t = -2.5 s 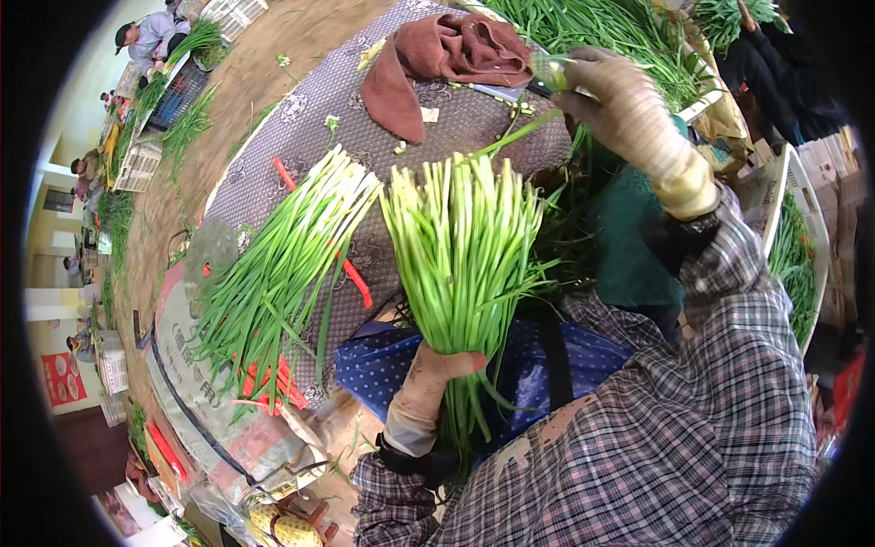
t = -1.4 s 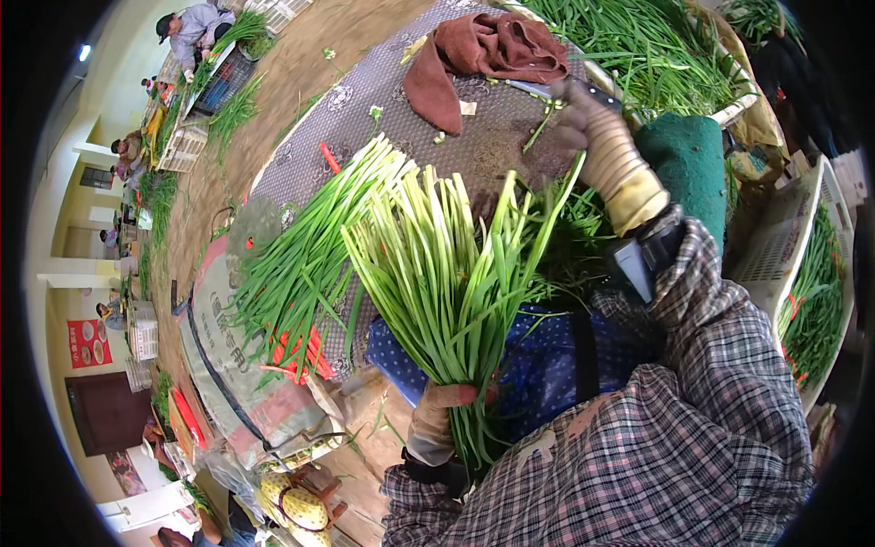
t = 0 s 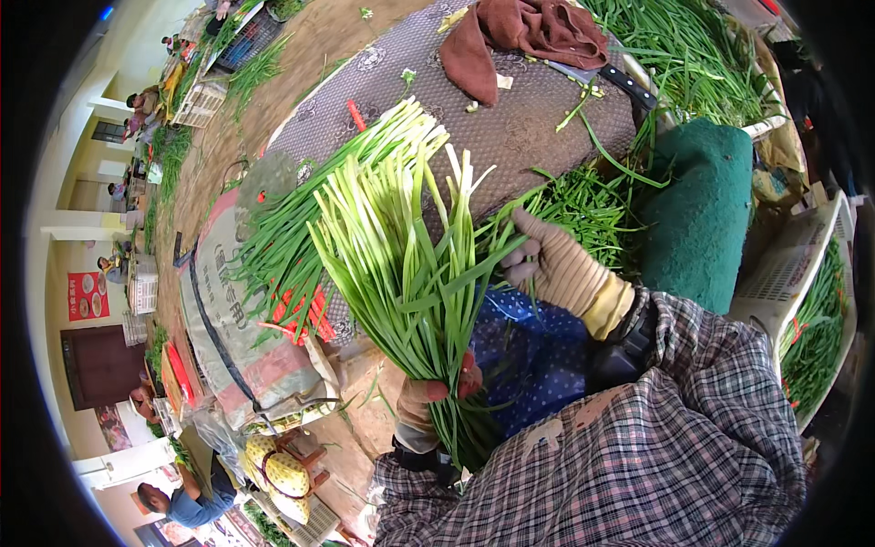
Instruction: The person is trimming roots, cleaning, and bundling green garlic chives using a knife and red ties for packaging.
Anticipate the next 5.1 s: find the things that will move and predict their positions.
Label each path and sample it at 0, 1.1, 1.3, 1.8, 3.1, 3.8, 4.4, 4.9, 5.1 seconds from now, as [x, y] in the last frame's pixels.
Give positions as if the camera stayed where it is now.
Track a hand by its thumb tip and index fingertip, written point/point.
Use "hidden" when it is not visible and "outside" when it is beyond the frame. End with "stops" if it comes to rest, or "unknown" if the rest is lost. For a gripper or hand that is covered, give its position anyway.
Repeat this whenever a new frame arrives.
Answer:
large bunch of garlic chives: [407, 287] [305, 273] [285, 250] [322, 214] [328, 211] [321, 220] [349, 250] [424, 278] [480, 300]
small bunch of garlic chives: [312, 212] [312, 212] [312, 212] [365, 165] [374, 161] [331, 206] stops
left hand: [443, 388]/[460, 355] [341, 354]/[360, 322] [315, 290]/[334, 265] [332, 220]/[350, 213] [343, 216]/[351, 198] [333, 227]/[348, 213] [378, 338]/[387, 299] [460, 377]/[454, 316] [515, 396]/[509, 340]
right hand: [523, 205]/[519, 224] [420, 161]/[435, 152] [408, 161]/[425, 148] [422, 160]/[431, 152] [408, 158]/[403, 149] [516, 190]/[496, 165] [446, 170]/[456, 155] [510, 245]/[446, 236] [521, 223]/[472, 220]

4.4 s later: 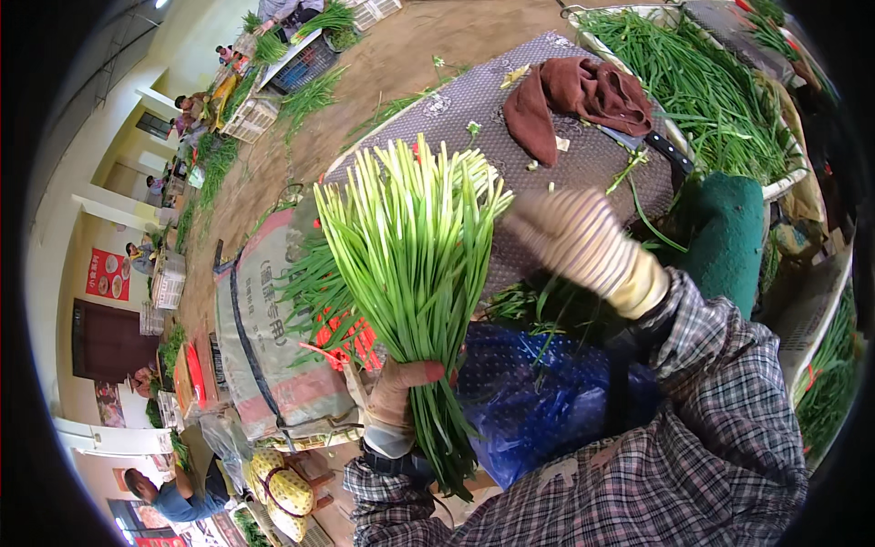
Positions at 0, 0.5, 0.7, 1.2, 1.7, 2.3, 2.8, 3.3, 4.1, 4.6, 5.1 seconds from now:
large bunch of garlic chives: [414, 287] [483, 321] [528, 345] [557, 358] [573, 327] [608, 328] [638, 321] outside [387, 247] [398, 231] [388, 255]
left hand: [435, 371]/[443, 336] [504, 413]/[501, 358] [549, 435]/[547, 384] [545, 439]/[531, 356] [603, 372]/[524, 305] [634, 368]/[574, 302] [620, 394]/[583, 307] [542, 307]/[436, 228] [439, 242]/[406, 171] [431, 235]/[411, 175] [455, 235]/[429, 187]
right hand: [516, 226]/[524, 214] [568, 297]/[505, 285] [574, 279]/[527, 272] [615, 297]/[553, 284] [589, 306]/[564, 245] [595, 296]/[583, 236] [665, 230]/[647, 141] unknown

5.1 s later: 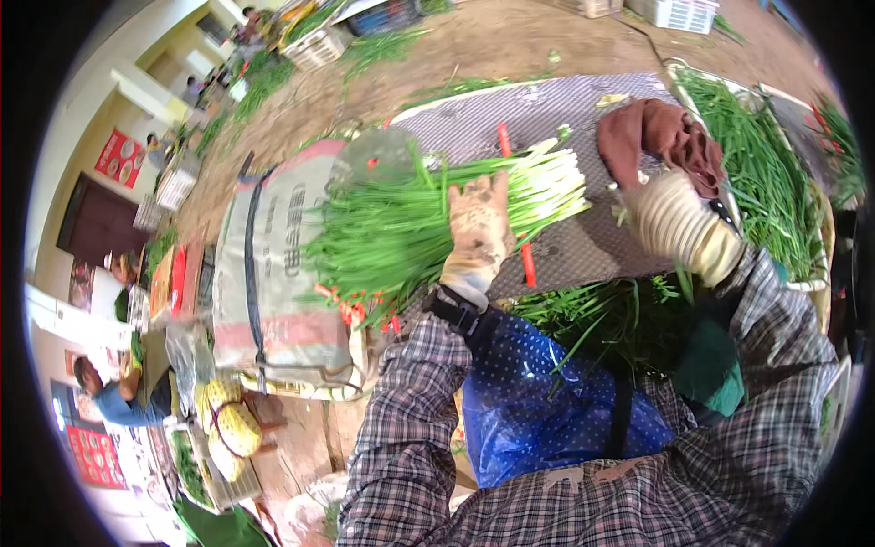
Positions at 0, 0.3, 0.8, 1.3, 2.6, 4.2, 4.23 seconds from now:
large bunch of garlic chives: [437, 222] [440, 214] [443, 211] [456, 200] [439, 219] [463, 227] [473, 237]
red tie: [524, 246] [524, 246] [524, 246] [524, 246] [524, 246] [513, 188] [523, 197]
left hand: [509, 223]/[501, 168] [502, 217]/[491, 170] [508, 223]/[488, 164] [498, 228]/[493, 170] [498, 223]/[502, 171] [537, 244]/[533, 205] [541, 260]/[538, 219]
right hand: [638, 215]/[638, 195] outside [514, 162]/[508, 160] [560, 143]/[538, 130] [671, 278]/[669, 268] [546, 155]/[541, 148] [553, 159]/[546, 153]

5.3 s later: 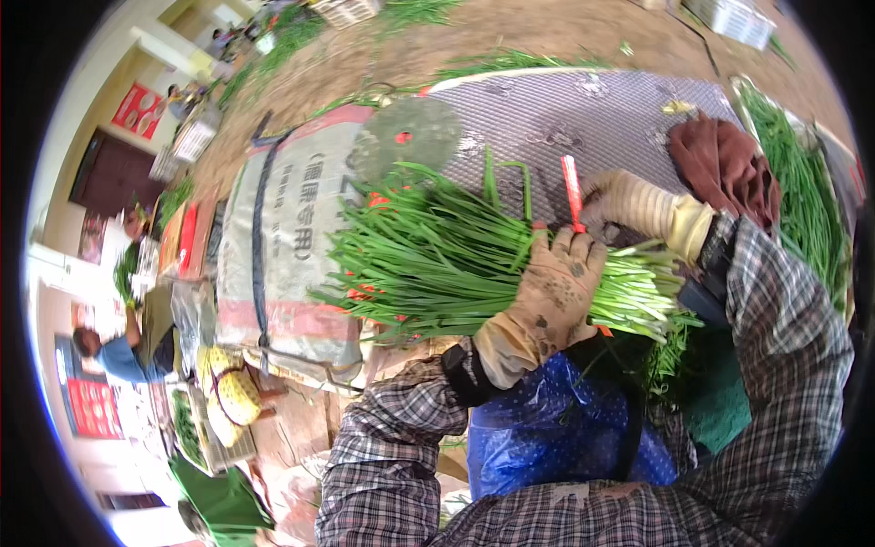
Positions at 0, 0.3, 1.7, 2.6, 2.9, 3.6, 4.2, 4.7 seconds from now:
large bunch of garlic chives: [499, 267] [493, 266] [535, 231] [526, 236] [522, 234] [519, 243] [503, 227] [509, 217]
red tie: [578, 226] [548, 219] hidden [583, 220] [587, 216] [575, 226] [584, 214] [615, 238]
left hand: [584, 270]/[596, 245] [589, 310]/[577, 226] [583, 261]/[587, 215] [597, 267]/[592, 214] [599, 201]/[600, 204] [583, 239]/[579, 225] [588, 193]/[582, 191] [622, 198]/[618, 195]
right hand: [577, 221]/[571, 216] [571, 223]/[558, 211] [581, 253]/[579, 197] [600, 242]/[603, 231] [597, 236]/[608, 229] [601, 245]/[606, 237] [588, 177]/[590, 174] [605, 184]/[603, 180]

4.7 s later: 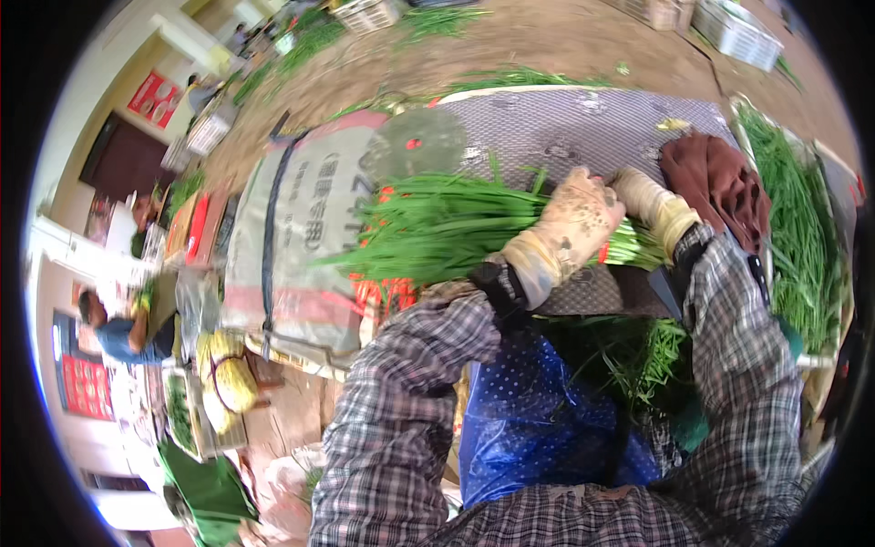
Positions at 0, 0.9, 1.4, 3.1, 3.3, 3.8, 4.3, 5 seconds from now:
large bunch of garlic chives: [506, 230] [634, 111] [554, 182] [529, 237] [534, 235] [541, 240] [549, 243] [554, 245]
red tie: [603, 250] [639, 133] [562, 175] hidden hidden hidden [555, 253] [567, 242]
cleaver with black handle: [735, 245] [735, 245] [735, 245] [661, 260] [652, 247] [657, 197] [657, 190] [637, 229]
left hand: [607, 212]/[604, 210] [636, 115]/[632, 109] [557, 147]/[553, 143] [616, 260]/[605, 220] [614, 260]/[604, 219] [615, 270]/[612, 201] [573, 287]/[583, 227] [579, 278]/[578, 253]
right hand: [594, 201]/[593, 198] [635, 222]/[665, 190] [718, 303]/[720, 277] [667, 326]/[678, 319] [657, 309]/[668, 306] [671, 230]/[670, 227] [677, 225]/[676, 210] [641, 282]/[647, 275]

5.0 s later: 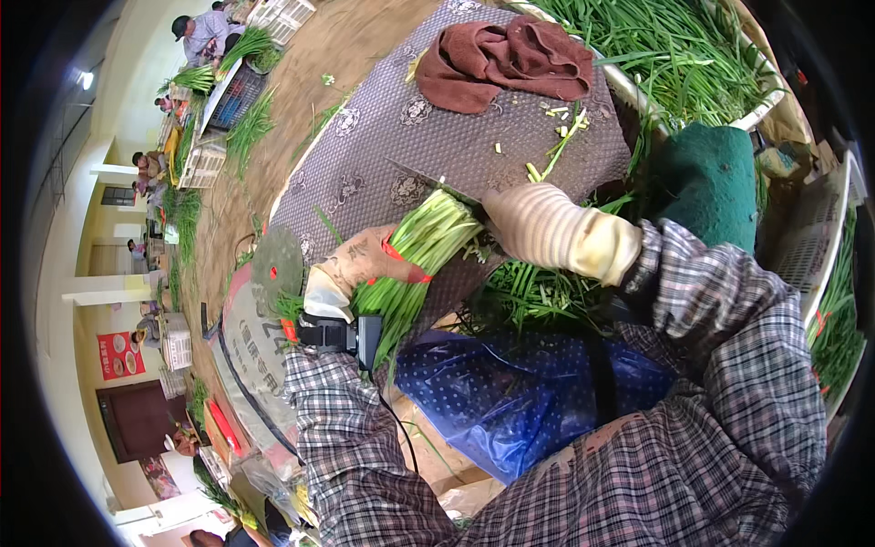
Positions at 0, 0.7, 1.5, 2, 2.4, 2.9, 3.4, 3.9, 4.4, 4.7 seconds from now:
large bunch of garlic chives: [390, 271] [379, 300] [393, 289] [391, 288] [385, 299] [386, 302] [366, 308] [394, 244] [364, 260] [346, 274]
red tie: [399, 257] [405, 271] [414, 251] [413, 254] [418, 261] [418, 261] [428, 302] [405, 255] [360, 252] [339, 266]
cleaver with black handle: [448, 190] [481, 137] stops
left hand: [427, 281]/[424, 251] [428, 306]/[400, 253] [421, 298]/[404, 256] [435, 292]/[405, 257] [441, 303]/[390, 247] [435, 319]/[377, 260] [390, 335]/[374, 276] [377, 311]/[423, 279] [328, 286]/[386, 250] [314, 299]/[368, 258]
right hand: [496, 227]/[499, 213] [486, 248]/[485, 222] [457, 228]/[441, 214] [460, 261]/[472, 238] [455, 251]/[465, 244] [563, 250]/[553, 215] [528, 227]/[509, 229] [489, 231]/[441, 269] [546, 259]/[541, 204] [540, 334]/[530, 307]

